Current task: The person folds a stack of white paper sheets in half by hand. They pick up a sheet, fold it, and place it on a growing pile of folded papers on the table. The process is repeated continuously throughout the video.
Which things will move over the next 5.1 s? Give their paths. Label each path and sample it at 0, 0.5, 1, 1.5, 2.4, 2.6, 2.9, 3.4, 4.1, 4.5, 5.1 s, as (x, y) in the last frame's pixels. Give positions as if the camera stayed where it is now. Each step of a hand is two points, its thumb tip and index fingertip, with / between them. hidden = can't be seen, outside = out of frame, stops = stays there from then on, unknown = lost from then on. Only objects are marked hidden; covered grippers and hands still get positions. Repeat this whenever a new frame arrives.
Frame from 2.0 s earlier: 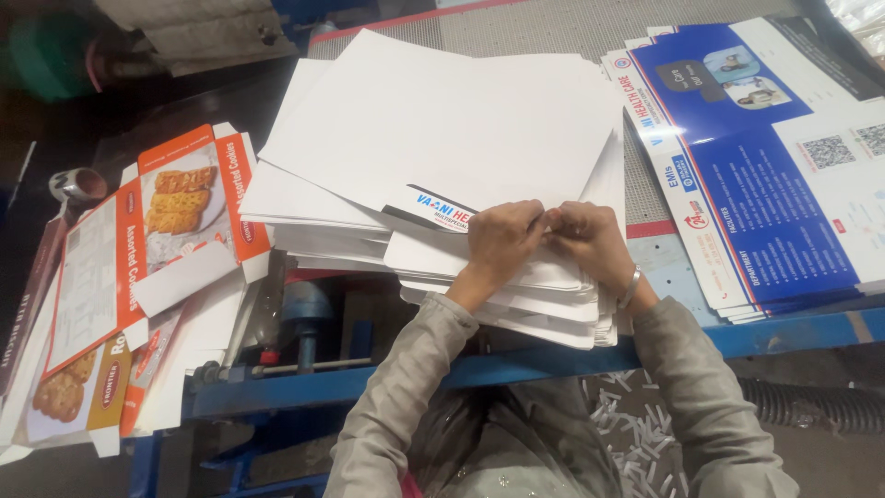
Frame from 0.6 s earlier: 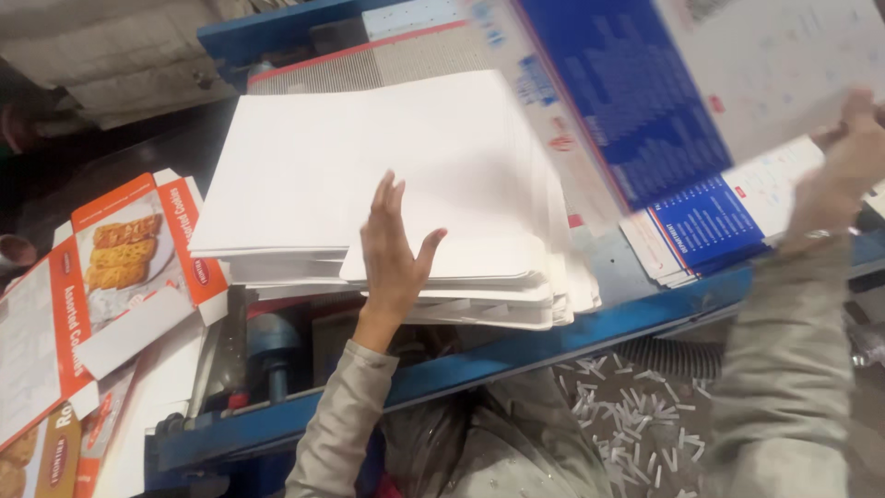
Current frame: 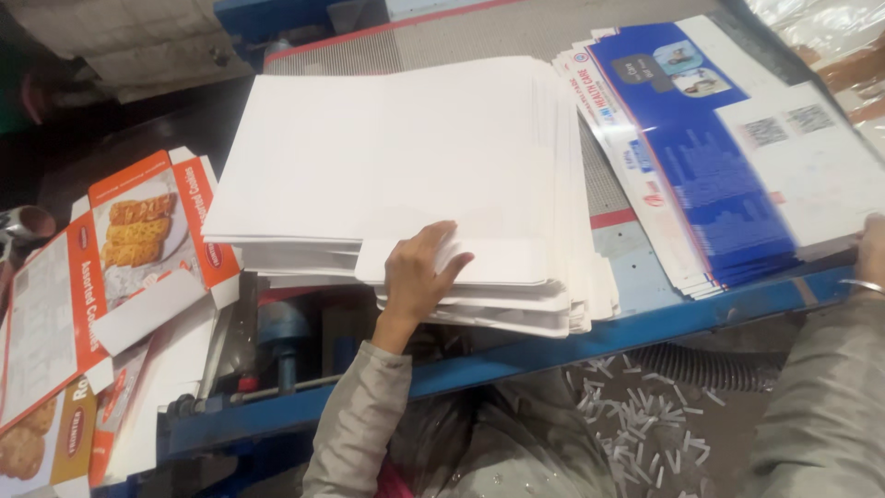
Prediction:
white and blue printed paper folder: (740, 145) (712, 150) stops
white and blue printed paper folder: (384, 163) (379, 162) (380, 162) (371, 175) (382, 149) (380, 154) stops
left hand: (473, 254)/(451, 226) (504, 296)/(471, 227) (508, 274)/(475, 242) (517, 230)/(506, 229) (502, 227)/(502, 220) (504, 221)/(502, 219) (500, 220)/(499, 220) (495, 226)/(498, 224) (502, 219)/(501, 222) (513, 209)/(503, 212) (426, 204)/(403, 194)
right hand: (841, 207)/(858, 200) (530, 281)/(524, 236) (531, 277)/(531, 261) (514, 221)/(514, 221) (502, 220)/(507, 216) (505, 214)/(505, 201) (497, 218)/(496, 210) (493, 225)/(502, 219) (640, 283)/(629, 271) (528, 219)/(522, 203) (534, 200)/(537, 195)

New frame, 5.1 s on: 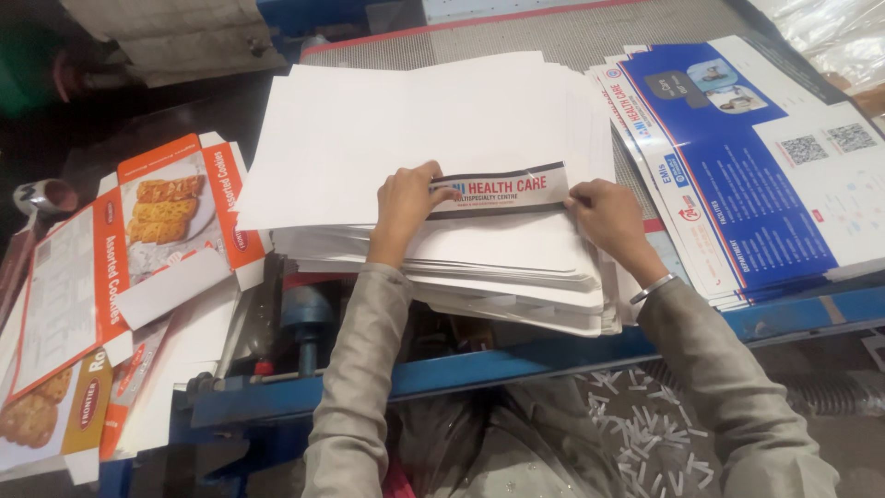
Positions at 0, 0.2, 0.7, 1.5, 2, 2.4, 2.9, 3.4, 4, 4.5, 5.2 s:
white and blue printed paper folder: (415, 145) (411, 140) (406, 143) (414, 144) (416, 126) (424, 137) (428, 142) (576, 39) (767, 161) (755, 148) (755, 148)
left hand: (461, 198)/(437, 187) (461, 197)/(440, 161) (479, 215)/(476, 179) (476, 200)/(478, 176) (516, 199)/(499, 192) (536, 195)/(525, 194) (522, 188)/(509, 209) (519, 189)/(480, 159) (538, 209)/(508, 178) (549, 215)/(513, 214) (545, 223)/(547, 209)
right hand: (569, 200)/(572, 195) (564, 193)/(573, 199) (449, 220)/(432, 182) (495, 199)/(497, 154) (526, 196)/(526, 190) (535, 204)/(539, 198) (521, 221)/(524, 211) (776, 89)/(781, 62) outside (592, 274)/(588, 226) (558, 217)/(553, 205)

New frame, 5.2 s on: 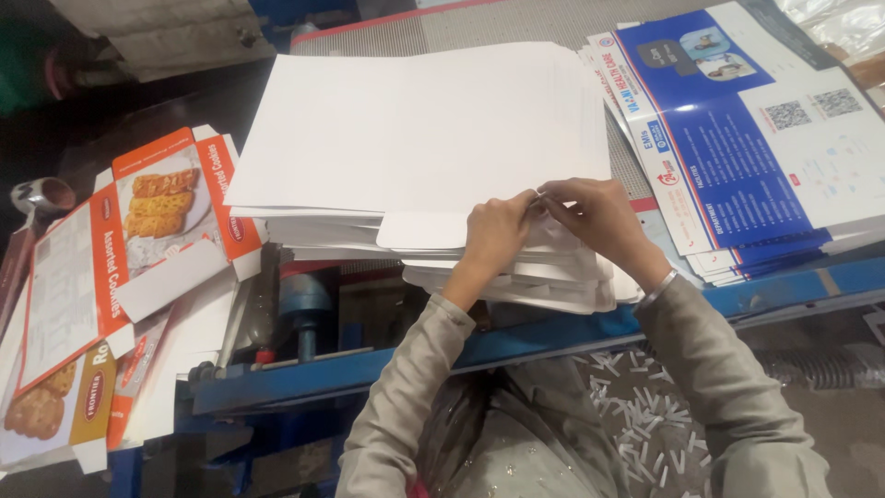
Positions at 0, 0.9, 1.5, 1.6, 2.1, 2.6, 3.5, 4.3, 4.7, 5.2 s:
left hand: (533, 211)/(535, 197) (534, 211)/(529, 208) (529, 216)/(527, 207) (534, 214)/(530, 210) (546, 211)/(537, 212) (553, 198)/(541, 202) (470, 202)/(487, 176) (479, 217)/(490, 201) (482, 210)/(492, 194) (505, 220)/(483, 173)
right hand: (545, 203)/(540, 191) (540, 204)/(538, 193) (532, 206)/(540, 203) (542, 201)/(553, 198) (667, 251)/(665, 235) (554, 203)/(557, 192) (560, 194)/(569, 181) (481, 236)/(462, 179) (478, 222)/(469, 165) (520, 219)/(523, 187)

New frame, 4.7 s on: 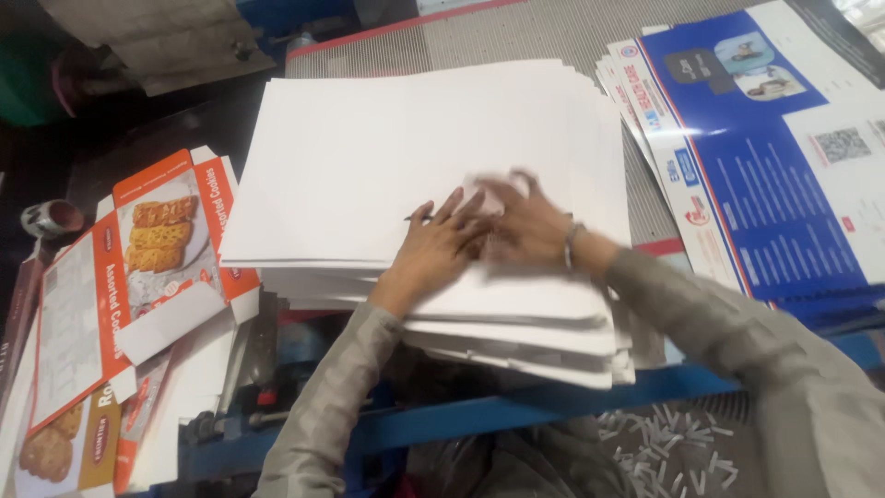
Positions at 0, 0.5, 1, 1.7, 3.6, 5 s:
white and blue printed paper folder: (401, 166) (399, 161) (416, 154) (411, 149) (801, 148) (801, 148)
white and blue printed paper folder: hidden hidden hidden hidden (387, 180) (399, 166)
left hand: (484, 243)/(496, 221) (510, 255)/(486, 200) (534, 242)/(518, 236) (545, 245)/(528, 246) (539, 298)/(502, 226) (539, 237)/(547, 213)
right hand: (480, 255)/(469, 193) (526, 256)/(530, 218) (541, 241)/(547, 230) (536, 244)/(542, 240) (743, 240)/(772, 189) (553, 234)/(558, 229)

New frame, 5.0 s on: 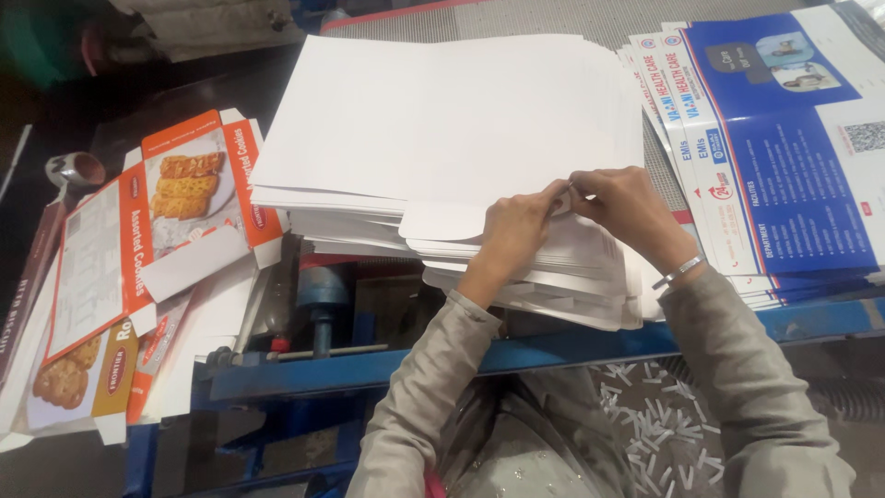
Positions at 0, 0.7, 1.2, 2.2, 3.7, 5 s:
left hand: (557, 202)/(565, 181) (557, 196)/(560, 183) (553, 199)/(558, 180) (553, 192)/(551, 188) (499, 195)/(511, 174) (539, 200)/(541, 166)
right hand: (571, 196)/(576, 192) (571, 189)/(571, 180) (563, 188)/(568, 184) (574, 197)/(573, 182) (499, 180)/(496, 129) (564, 197)/(564, 181)

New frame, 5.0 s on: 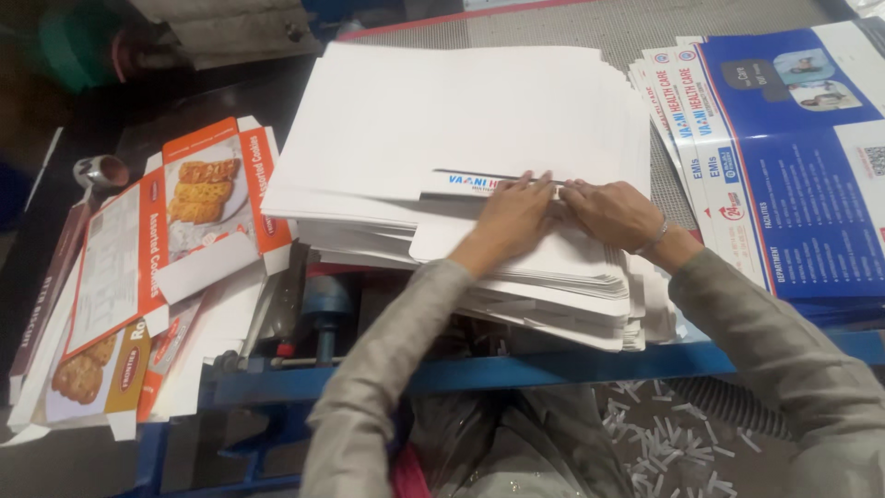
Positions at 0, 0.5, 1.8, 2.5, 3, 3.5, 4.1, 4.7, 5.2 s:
white and blue printed paper folder: (442, 125) (446, 125) (507, 80) (837, 172) stops
white and blue printed paper folder: hidden hidden (442, 159) (442, 159) (427, 150) (425, 151) (430, 141) (436, 138) (439, 136)
left hand: (545, 213)/(548, 178) (489, 197)/(501, 186) (517, 186)/(503, 159) (557, 177)/(530, 156) (568, 309)/(552, 203) (576, 228)/(566, 224) (567, 224)/(567, 211) (561, 221)/(561, 211) (556, 225)/(562, 213)
right hand: (571, 210)/(572, 194) (584, 212)/(573, 203) (683, 152)/(680, 149) unknown

